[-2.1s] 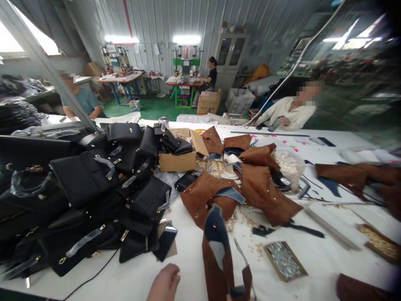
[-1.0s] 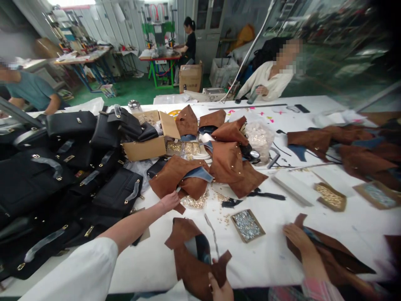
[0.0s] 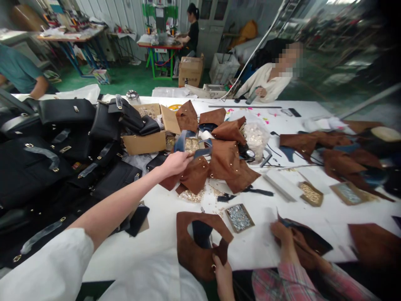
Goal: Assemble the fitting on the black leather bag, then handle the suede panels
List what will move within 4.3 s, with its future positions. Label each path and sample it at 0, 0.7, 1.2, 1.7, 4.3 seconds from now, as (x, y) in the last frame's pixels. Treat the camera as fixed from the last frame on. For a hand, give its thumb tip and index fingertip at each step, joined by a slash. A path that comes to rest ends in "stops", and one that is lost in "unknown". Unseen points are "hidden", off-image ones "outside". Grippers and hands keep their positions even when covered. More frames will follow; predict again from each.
brown suede panel with ring fitting: (200, 244) (191, 243) (183, 251) (181, 254) hidden
brown suede panel with blue lining: (179, 163) (156, 222) (123, 240) (134, 263) (170, 217)
left hand: (192, 157)/(189, 160) (148, 243)/(158, 233) (109, 227)/(116, 216) (140, 263)/(143, 264) (164, 215)/(166, 210)
right hand: (213, 252)/(212, 248) (209, 251)/(208, 251) (202, 264)/(201, 241) (189, 250)/(192, 244) (188, 173)/(188, 161)

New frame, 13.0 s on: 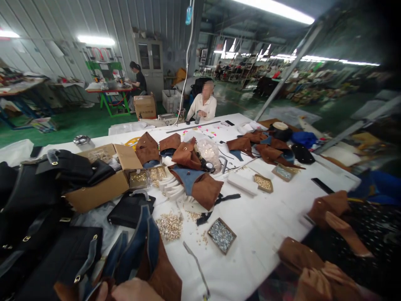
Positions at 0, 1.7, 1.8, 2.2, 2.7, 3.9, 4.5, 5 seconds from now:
brown suede panel with blue lining: hidden (132, 248) (124, 256) (104, 282) (103, 295) outside (129, 279) (131, 284)
brown suede panel with gold ring: (199, 186) hidden (176, 185) (147, 236) (146, 246) (141, 253) (143, 249) (143, 256)

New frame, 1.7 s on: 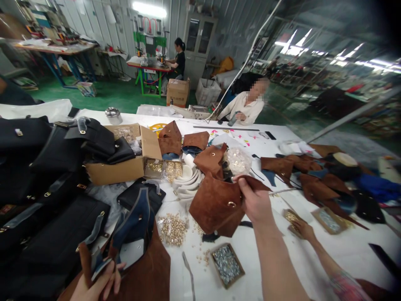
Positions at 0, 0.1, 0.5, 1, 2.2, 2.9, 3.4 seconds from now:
brown suede panel with blue lining: (135, 263) (125, 272) (97, 298) outside outside outside outside
brown suede panel with gold ring: hidden (209, 212) (157, 267) (153, 280) (145, 283) (148, 280) (147, 294)
brown suede panel with studs: hidden hidden (225, 211) (225, 211) (225, 211) (231, 219) hidden
left hand: (117, 258)/(111, 286) (114, 258)/(109, 285) outside/(129, 276) outside/(123, 295) (113, 270)/(118, 262) (115, 280)/(114, 259) (118, 284)/(117, 262)

